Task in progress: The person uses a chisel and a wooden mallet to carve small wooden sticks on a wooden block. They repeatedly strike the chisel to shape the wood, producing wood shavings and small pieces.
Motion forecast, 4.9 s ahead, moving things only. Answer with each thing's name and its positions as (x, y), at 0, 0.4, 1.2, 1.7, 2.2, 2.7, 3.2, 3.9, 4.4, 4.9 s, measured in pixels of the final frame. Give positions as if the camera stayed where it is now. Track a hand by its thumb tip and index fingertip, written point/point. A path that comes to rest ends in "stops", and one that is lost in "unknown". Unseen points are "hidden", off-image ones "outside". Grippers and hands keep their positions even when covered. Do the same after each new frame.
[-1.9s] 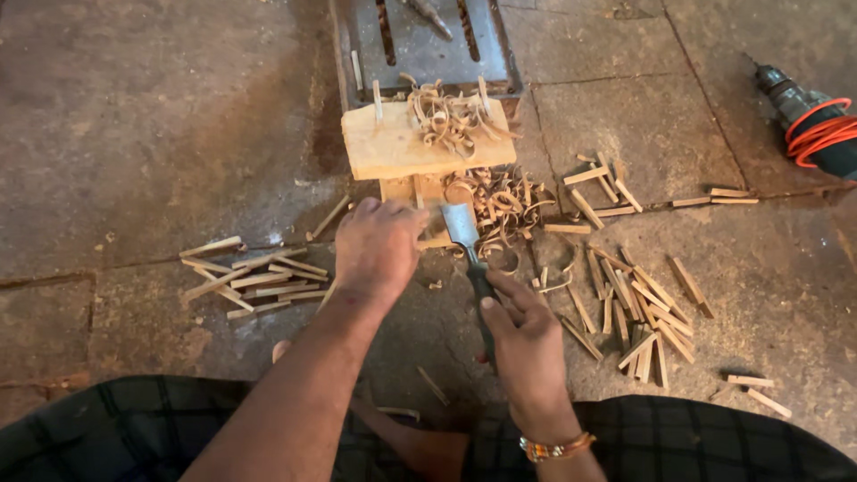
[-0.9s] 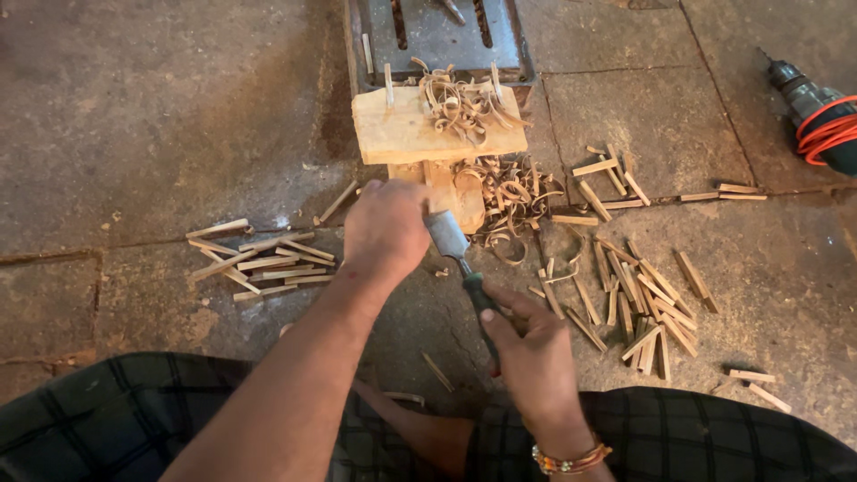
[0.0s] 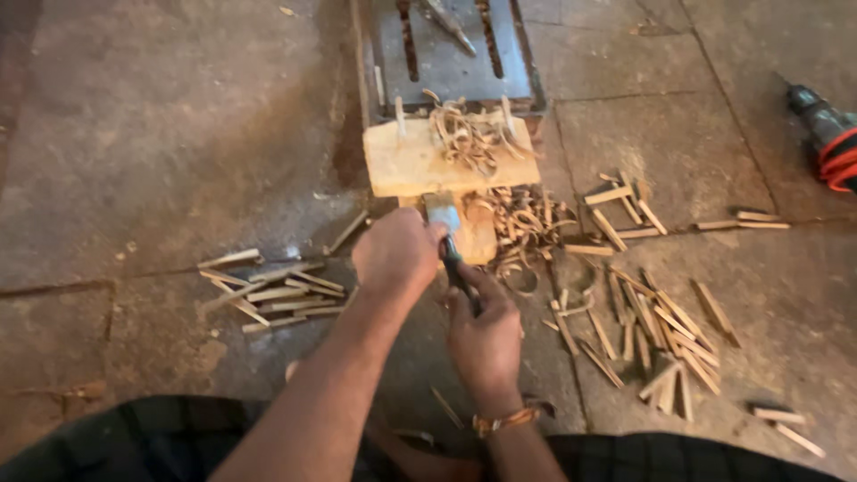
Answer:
chisel with dark green handle: (453, 260) (513, 281) (515, 295) (508, 301) (499, 302) (493, 309) (489, 312) (467, 296) (498, 258) (476, 316)
small wooden stick: (444, 224) (447, 227) (434, 211) (431, 212) (435, 208) (438, 209) (438, 209) (436, 209) (434, 218) (439, 216)
left hand: (442, 224)/(420, 237) (443, 247)/(426, 241) (428, 247)/(440, 229) (444, 242)/(432, 228) (443, 228)/(427, 231) (447, 223)/(432, 229) (450, 225)/(433, 234) (447, 232)/(425, 239) (424, 201)/(409, 210) (462, 267)/(416, 266)
right hand: (460, 291)/(464, 269) (523, 314)/(523, 284) (522, 326)/(524, 302) (514, 329)/(517, 306) (506, 336)/(508, 303) (502, 343)/(506, 316) (499, 345)/(502, 319) (467, 326)/(474, 301) (497, 292)/(503, 259) (487, 348)/(488, 315)

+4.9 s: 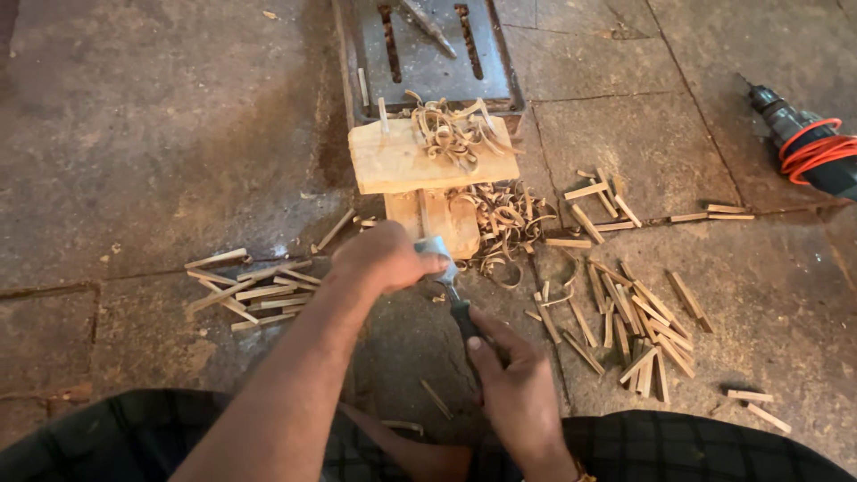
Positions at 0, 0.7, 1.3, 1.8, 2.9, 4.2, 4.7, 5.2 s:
chisel with dark green handle: (461, 311) (451, 292) (449, 256) (476, 286) (455, 307) (469, 308) stops
left hand: (446, 263)/(401, 264) (440, 247)/(406, 243) (416, 198)/(396, 210) (430, 222)/(414, 224) (434, 248)/(392, 240) (426, 223)/(413, 231) (427, 223)/(413, 230) (436, 236)/(409, 237)
right hand: (471, 341)/(473, 309) (457, 321)/(460, 297) (466, 282)/(461, 261) (480, 318)/(483, 290) (454, 342)/(463, 315) (477, 336)/(479, 312) (474, 338)/(475, 313) (479, 341)/(482, 315)

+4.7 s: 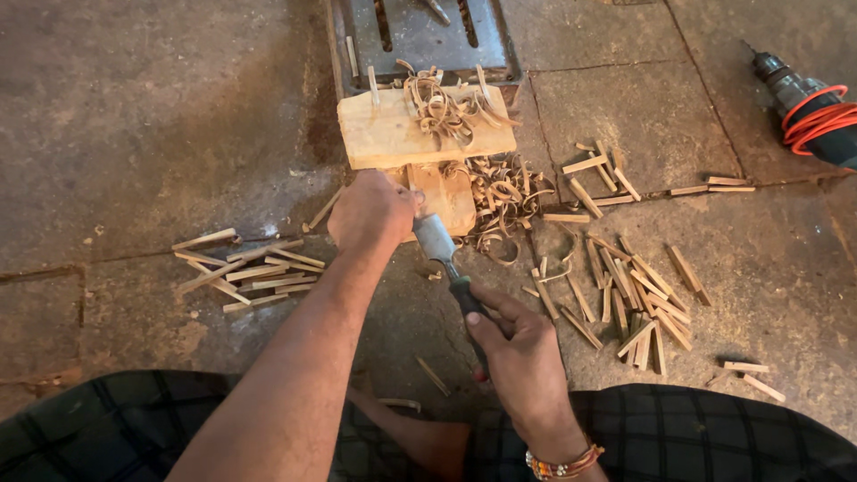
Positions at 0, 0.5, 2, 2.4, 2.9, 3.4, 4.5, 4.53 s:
chisel with dark green handle: (459, 285) (462, 285) (473, 280) (463, 292) (460, 289) (456, 293) (440, 259) (440, 256)
left hand: (421, 199)/(407, 207) (430, 212)/(403, 214) (425, 220)/(391, 243) (425, 250)/(402, 256) (425, 247)/(403, 255) (424, 243)/(407, 250) (423, 206)/(394, 213) (423, 201)/(396, 210)
right hand: (470, 315)/(471, 289) (475, 318)/(478, 292) (483, 314)/(486, 284) (476, 323)/(475, 291) (473, 319)/(472, 289) (467, 321)/(470, 289) (445, 286)/(450, 262) (444, 280)/(450, 257)

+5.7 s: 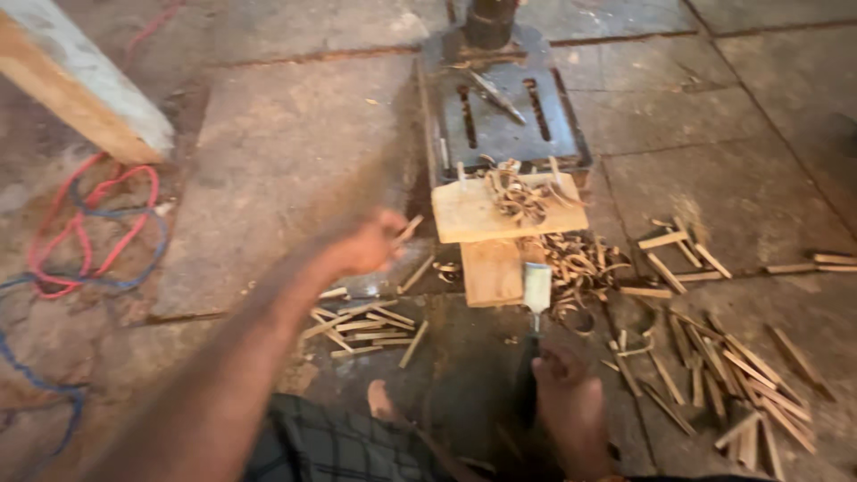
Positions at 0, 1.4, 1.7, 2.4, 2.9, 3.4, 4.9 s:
small bunch of wooden sticks: hidden (316, 310) (302, 297) (328, 312) (297, 315) (327, 323) hidden
bunch of thin wooden sticks: hidden (427, 283) (416, 292) (440, 332) (435, 358) (434, 375) (434, 330)
left hand: (402, 250)/(399, 245) (329, 296)/(339, 286) (321, 299)/(328, 288) (342, 323)/(339, 320) (308, 306)/(317, 287) (353, 346)/(347, 334) (338, 305)/(340, 298)
right hand: (540, 358)/(550, 346) (446, 301)/(442, 292) (430, 296)/(420, 282) (442, 331)/(437, 335) (440, 357)/(431, 356) (436, 374)/(432, 376) (431, 329)/(425, 329)

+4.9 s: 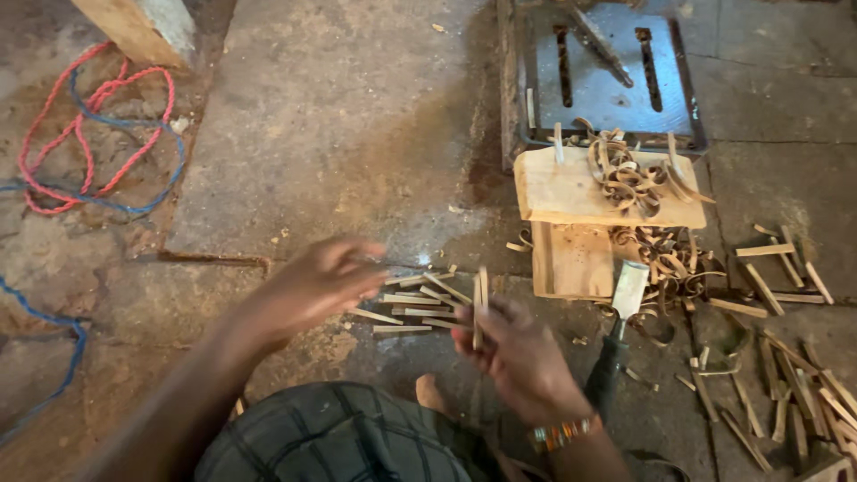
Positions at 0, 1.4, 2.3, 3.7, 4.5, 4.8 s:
bunch of thin wooden sticks: (479, 308) (337, 289) (311, 314) hidden (234, 379) (234, 379)
handful of short wooden sticks: hidden (432, 307) (421, 307) (435, 320) (464, 339) (426, 307)
left hand: (384, 269)/(379, 258) (347, 280)/(359, 272) (319, 290)/(331, 306) (393, 297)/(390, 286) (410, 311)/(407, 312) (401, 282)/(415, 274)
right hand: (479, 308)/(469, 306) (452, 312)/(457, 302) (439, 309)/(436, 308) (454, 346)/(453, 320) (468, 350)/(459, 335) (431, 321)/(420, 303)

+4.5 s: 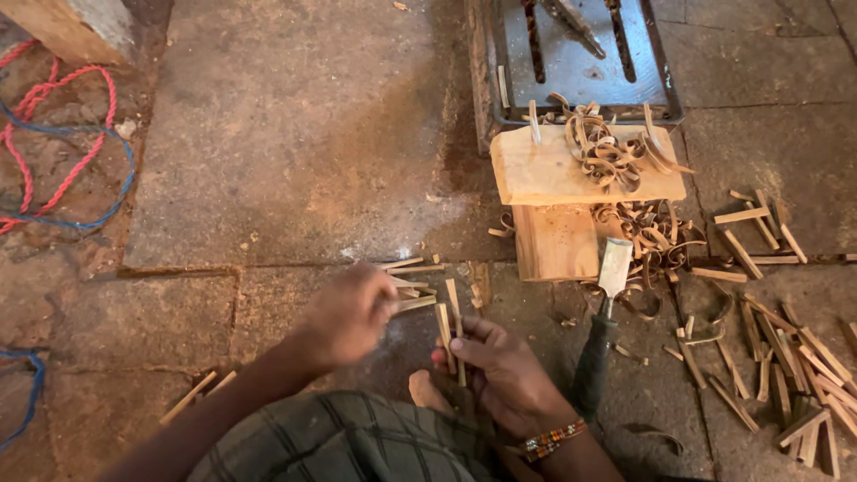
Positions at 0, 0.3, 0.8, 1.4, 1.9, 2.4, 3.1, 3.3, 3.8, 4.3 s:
handful of short wooden sticks: (450, 329) (408, 301) (393, 290) (381, 290) (349, 322) (250, 342) (204, 376) (189, 388) (189, 388) hidden
short wooden stick: hidden hidden hidden hidden hidden (390, 308) (390, 308) (390, 308) (407, 339) (426, 344)
thin pale wooden stick: hidden hidden hidden hidden hidden (355, 318) (355, 318) (355, 318) (383, 303) (403, 293)
left hand: (393, 306)/(390, 307) (380, 277)/(395, 267) (383, 291)/(395, 274) (354, 253)/(390, 287) (354, 296)/(368, 314) (255, 325)/(258, 325) (302, 338)/(295, 307) (355, 331)/(351, 304) (382, 308)/(372, 299) (396, 291)/(394, 279)
right hand: (455, 340)/(445, 325) (415, 315)/(402, 297) (417, 304)/(402, 298) (411, 305)/(392, 303) (384, 348)/(374, 314) (430, 367)/(425, 356) (413, 315)/(405, 292) (415, 328)/(404, 309) (422, 354)/(427, 340) (429, 361)/(436, 352)

